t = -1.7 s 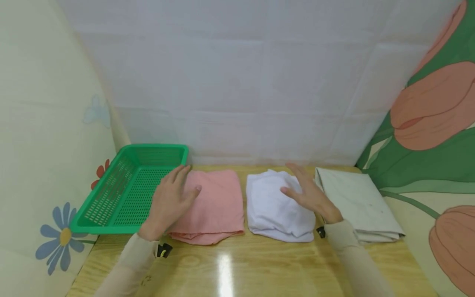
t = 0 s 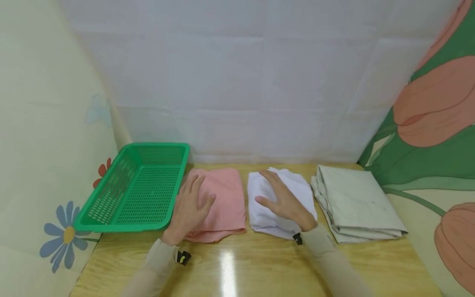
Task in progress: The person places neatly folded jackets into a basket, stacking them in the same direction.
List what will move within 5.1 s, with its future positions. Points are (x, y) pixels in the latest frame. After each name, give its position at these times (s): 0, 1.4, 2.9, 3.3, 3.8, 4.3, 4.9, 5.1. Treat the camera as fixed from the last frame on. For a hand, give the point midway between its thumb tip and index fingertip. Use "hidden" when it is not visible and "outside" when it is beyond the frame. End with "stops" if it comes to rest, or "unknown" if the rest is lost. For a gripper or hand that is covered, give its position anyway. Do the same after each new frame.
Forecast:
left hand: (200, 186) (195, 196) (192, 196) (192, 199) (192, 196) (191, 194) (192, 189) (191, 187)
right hand: (249, 184) (226, 192) (220, 197) (220, 198) (221, 197) (225, 194) (229, 188) (229, 185)

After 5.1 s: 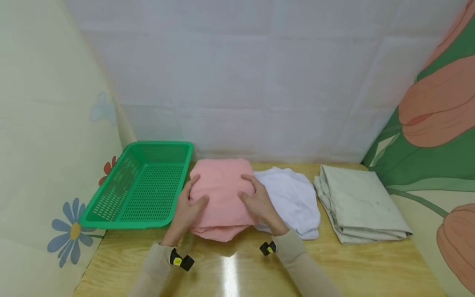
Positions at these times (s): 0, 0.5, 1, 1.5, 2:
folded pink jacket: (220, 196) (213, 189) (201, 184) (187, 181) (173, 178)
left hand: (195, 185) (185, 178) (172, 170) (157, 165) (142, 160)
right hand: (232, 184) (224, 177) (214, 171) (201, 168) (188, 164)

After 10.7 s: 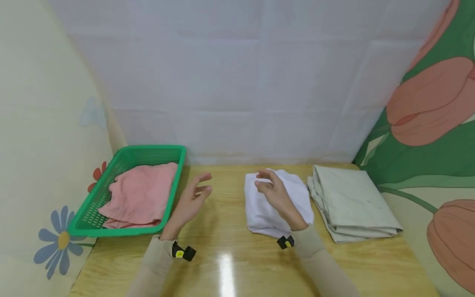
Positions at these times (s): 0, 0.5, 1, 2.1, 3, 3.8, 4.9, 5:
left hand: (203, 180) (220, 183) (234, 189) (241, 194) (247, 196) (251, 195) (246, 194) (245, 194)
right hand: (249, 176) (265, 175) (276, 175) (296, 187) (293, 194) (288, 195) (287, 191) (287, 191)

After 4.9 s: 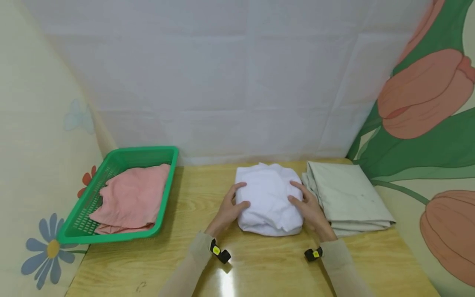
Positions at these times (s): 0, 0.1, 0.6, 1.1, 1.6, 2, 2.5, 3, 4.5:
folded white jacket: (269, 199) (268, 199) (264, 197) (255, 195) (244, 192) (235, 191) (227, 191) (215, 187) (164, 184)
left hand: (240, 193) (240, 193) (234, 192) (224, 189) (214, 185) (205, 184) (197, 183) (185, 179) (130, 174)
right hand: (282, 188) (281, 188) (278, 186) (269, 184) (257, 181) (248, 180) (239, 180) (227, 172) (179, 170)

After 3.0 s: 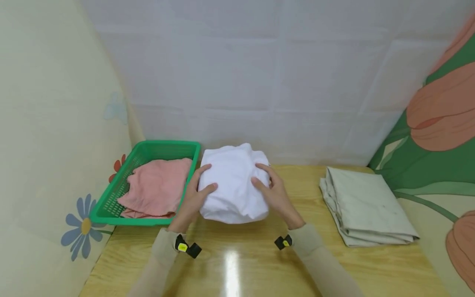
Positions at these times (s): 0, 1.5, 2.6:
folded white jacket: (234, 183) (187, 176) (156, 177)
left hand: (206, 174) (156, 165) (126, 164)
right hand: (246, 171) (201, 165) (173, 165)

